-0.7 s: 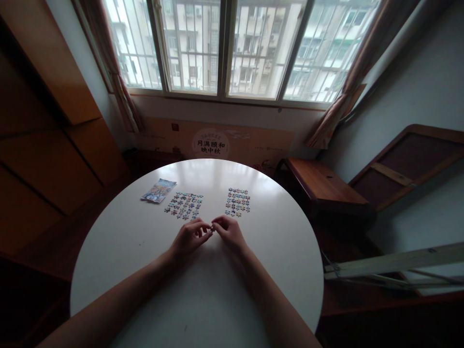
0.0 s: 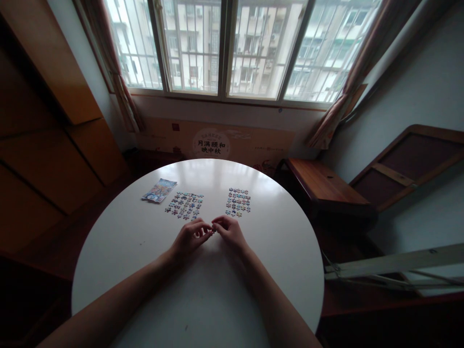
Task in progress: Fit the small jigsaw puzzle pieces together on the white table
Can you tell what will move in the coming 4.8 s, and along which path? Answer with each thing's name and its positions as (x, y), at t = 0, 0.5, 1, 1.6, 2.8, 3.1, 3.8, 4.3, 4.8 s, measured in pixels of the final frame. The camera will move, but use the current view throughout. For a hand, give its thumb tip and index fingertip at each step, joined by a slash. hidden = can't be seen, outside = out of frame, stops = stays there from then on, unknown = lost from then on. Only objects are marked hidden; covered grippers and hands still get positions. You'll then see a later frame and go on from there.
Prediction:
small dark jigsaw piece: (213, 229) (213, 229) (212, 228) (212, 226) (217, 221) (215, 225) (212, 224) (209, 225) (204, 221)
left hand: (211, 233)/(212, 232) (211, 233)/(211, 234) (210, 232)/(210, 233) (210, 231)/(209, 232) (209, 233)/(211, 226) (210, 235)/(212, 232) (209, 230)/(209, 217) (209, 228)/(210, 221) (203, 221)/(203, 218)

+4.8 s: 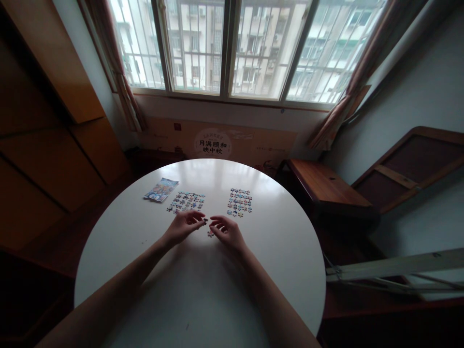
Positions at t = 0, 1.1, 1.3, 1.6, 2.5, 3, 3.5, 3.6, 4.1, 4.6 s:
small dark jigsaw piece: (205, 220) hidden hidden hidden (164, 215) stops
small pinkish jigsaw piece: (210, 234) (210, 234) (210, 234) (211, 232) (248, 214) stops
left hand: (204, 221)/(204, 217) (166, 215)/(164, 216) (166, 213)/(165, 215) (173, 209)/(169, 210) (206, 230)/(201, 236) (206, 230)/(201, 235) stops
right hand: (211, 227)/(210, 220) (215, 230)/(212, 229) (215, 229)/(212, 229) (212, 233)/(211, 229) (248, 212)/(248, 213) (249, 215)/(249, 215) (240, 215)/(238, 215) (231, 220)/(228, 222) (222, 227)/(220, 228) (222, 227)/(220, 228)

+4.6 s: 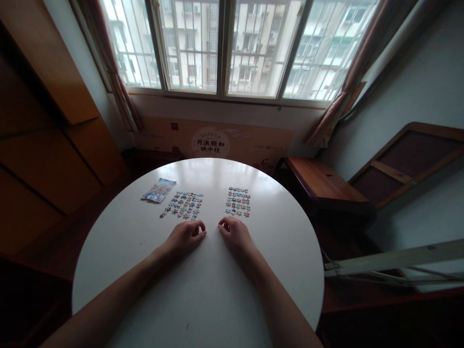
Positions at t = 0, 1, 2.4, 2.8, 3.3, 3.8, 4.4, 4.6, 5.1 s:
small light blue jigsaw piece: hidden hidden hidden hidden (183, 193) (183, 194) (186, 191) (190, 185) (209, 218)
left hand: (205, 233)/(204, 234) (205, 234)/(204, 234) (197, 213)/(197, 216) (183, 194)/(184, 194) (185, 193)/(186, 190) (185, 196)/(184, 193) (187, 194)/(187, 190) (191, 186)/(190, 185) (209, 216)/(210, 216)
right hand: (221, 227)/(218, 227) (221, 227)/(219, 227) (221, 226)/(219, 226) (220, 226)/(218, 226) (219, 227)/(218, 227) (219, 227)/(217, 227) (219, 226)/(217, 227) (219, 226)/(217, 227) (219, 223)/(216, 217)

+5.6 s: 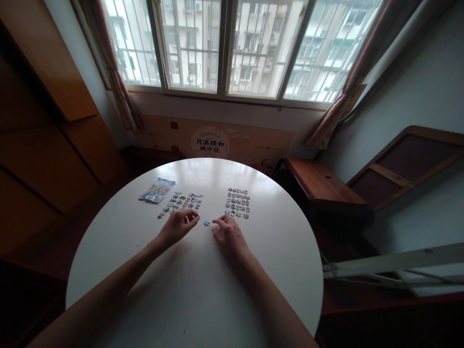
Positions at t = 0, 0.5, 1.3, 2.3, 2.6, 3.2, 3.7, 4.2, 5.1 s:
left hand: (200, 219)/(200, 221) (203, 240)/(193, 246) (186, 204)/(187, 199) (199, 204)/(199, 196) (204, 206)/(205, 201) (203, 206)/(204, 195) (195, 229)/(184, 237) (194, 232)/(184, 238) (194, 234)/(187, 239)
right hand: (214, 229)/(211, 222) (209, 235)/(206, 226) (208, 237)/(205, 228) (208, 238)/(204, 229) (208, 238)/(204, 229) (207, 238)/(204, 227) (207, 236)/(206, 224) (208, 236)/(208, 222) (207, 237)/(209, 218)

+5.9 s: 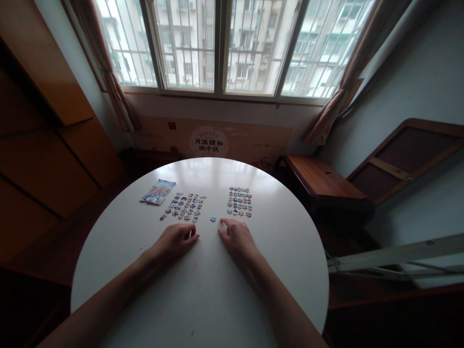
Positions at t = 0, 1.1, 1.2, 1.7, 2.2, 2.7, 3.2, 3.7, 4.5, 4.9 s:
right hand: (220, 230)/(219, 221) (220, 230)/(219, 221) (220, 230)/(219, 221) (220, 230)/(219, 222) (220, 230)/(219, 222) (220, 230)/(219, 222) (220, 230)/(219, 222) (217, 229)/(217, 216) (208, 238)/(210, 220) (208, 237)/(210, 220)

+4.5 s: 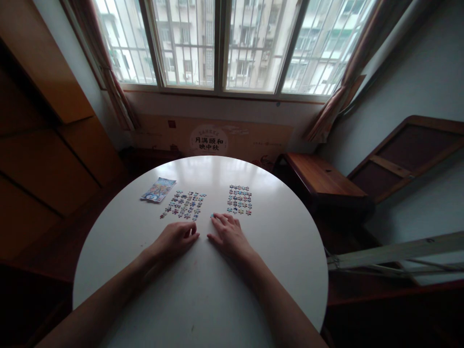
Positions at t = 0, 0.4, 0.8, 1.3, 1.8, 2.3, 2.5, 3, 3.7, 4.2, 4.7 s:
left hand: (198, 234)/(192, 238) (198, 234)/(192, 237) (198, 234)/(192, 238) (198, 234)/(192, 237) (198, 234)/(192, 237) (198, 234)/(192, 238) (198, 234)/(192, 237) (198, 234)/(192, 238) (198, 234)/(192, 238) (198, 234)/(193, 237) (191, 223)/(191, 218)
right hand: (208, 235)/(210, 218) (208, 235)/(210, 218) (214, 230)/(213, 229) stops

